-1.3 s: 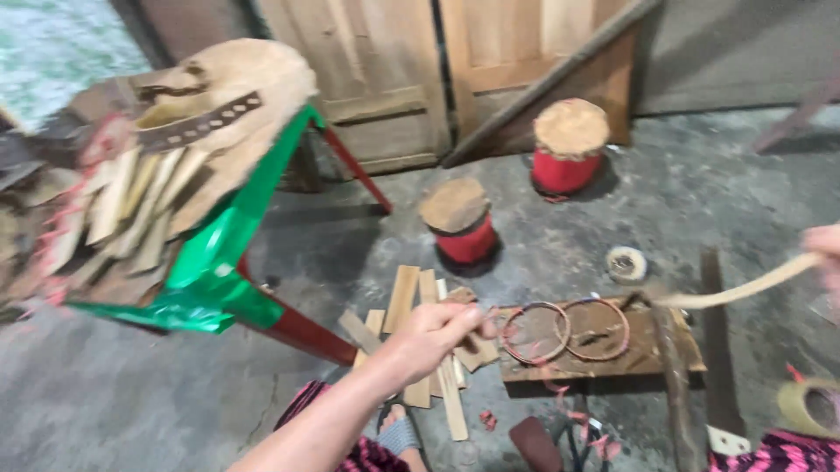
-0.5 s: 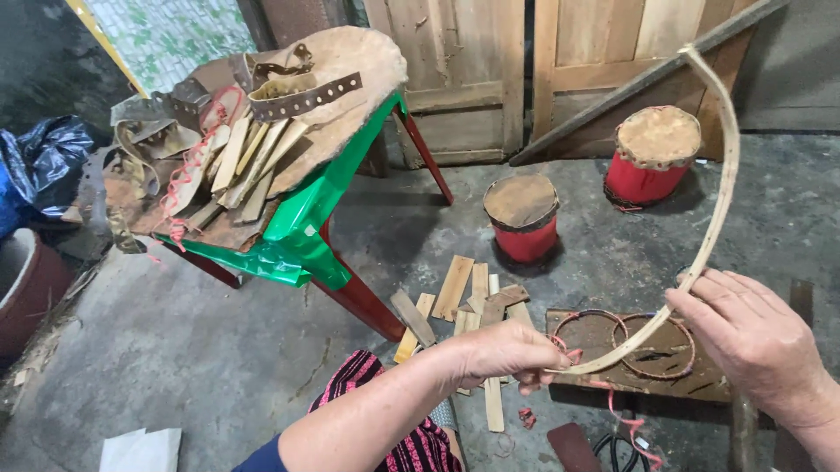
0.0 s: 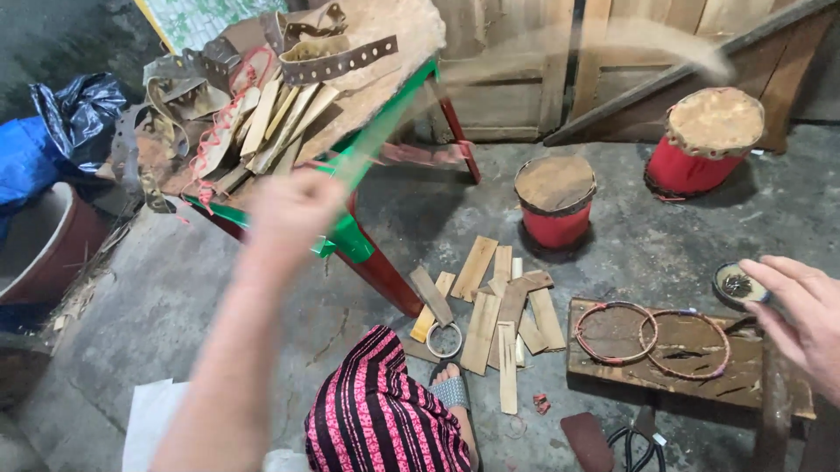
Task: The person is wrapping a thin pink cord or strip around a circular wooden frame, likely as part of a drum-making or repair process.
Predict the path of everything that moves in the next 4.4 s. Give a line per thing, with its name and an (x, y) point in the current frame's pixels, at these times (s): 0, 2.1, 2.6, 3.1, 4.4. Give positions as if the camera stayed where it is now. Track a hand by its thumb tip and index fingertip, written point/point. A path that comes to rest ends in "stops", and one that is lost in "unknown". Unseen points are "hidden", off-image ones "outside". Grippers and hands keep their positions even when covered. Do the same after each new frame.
thin pink cord: (420, 153) (516, 201) (675, 329) (663, 336) (731, 320)
left hand: (333, 192)/(315, 214) (504, 286)/(529, 308) (654, 325)/(660, 356) (653, 316)/(644, 352) (618, 332)/(619, 348)
right hand: (752, 302)/(746, 263) (688, 305)/(663, 276) (705, 316)/(658, 300) (675, 335)/(672, 345) (839, 316)/outside

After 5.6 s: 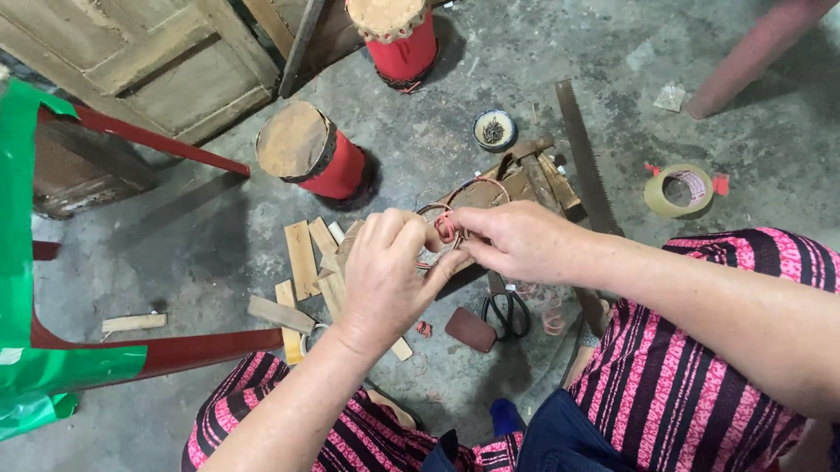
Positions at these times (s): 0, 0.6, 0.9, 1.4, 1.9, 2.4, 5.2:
thin pink cord: (448, 231) (447, 248) (435, 248) (436, 239) (448, 248) (462, 246) (467, 163)
left hand: (459, 253)/(431, 248) (393, 216)/(399, 212) (425, 243)/(434, 211) (438, 252)/(428, 186) (444, 265)/(446, 205) (450, 250)/(460, 239) (219, 289)/(232, 303)
right hand: (465, 246)/(458, 242) (472, 267)/(450, 267) (463, 222)/(450, 223) (456, 209)/(438, 222) (447, 251)/(434, 247) (477, 195)/(473, 196) unknown

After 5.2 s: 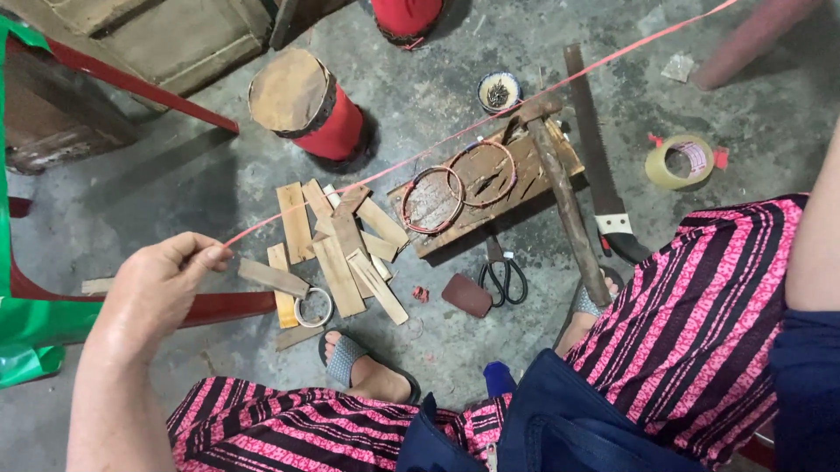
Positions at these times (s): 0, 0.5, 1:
thin pink cord: (479, 125) (486, 134) (597, 36)
left hand: (215, 249)/(228, 264) (223, 260)/(227, 285) (276, 268)/(281, 241)

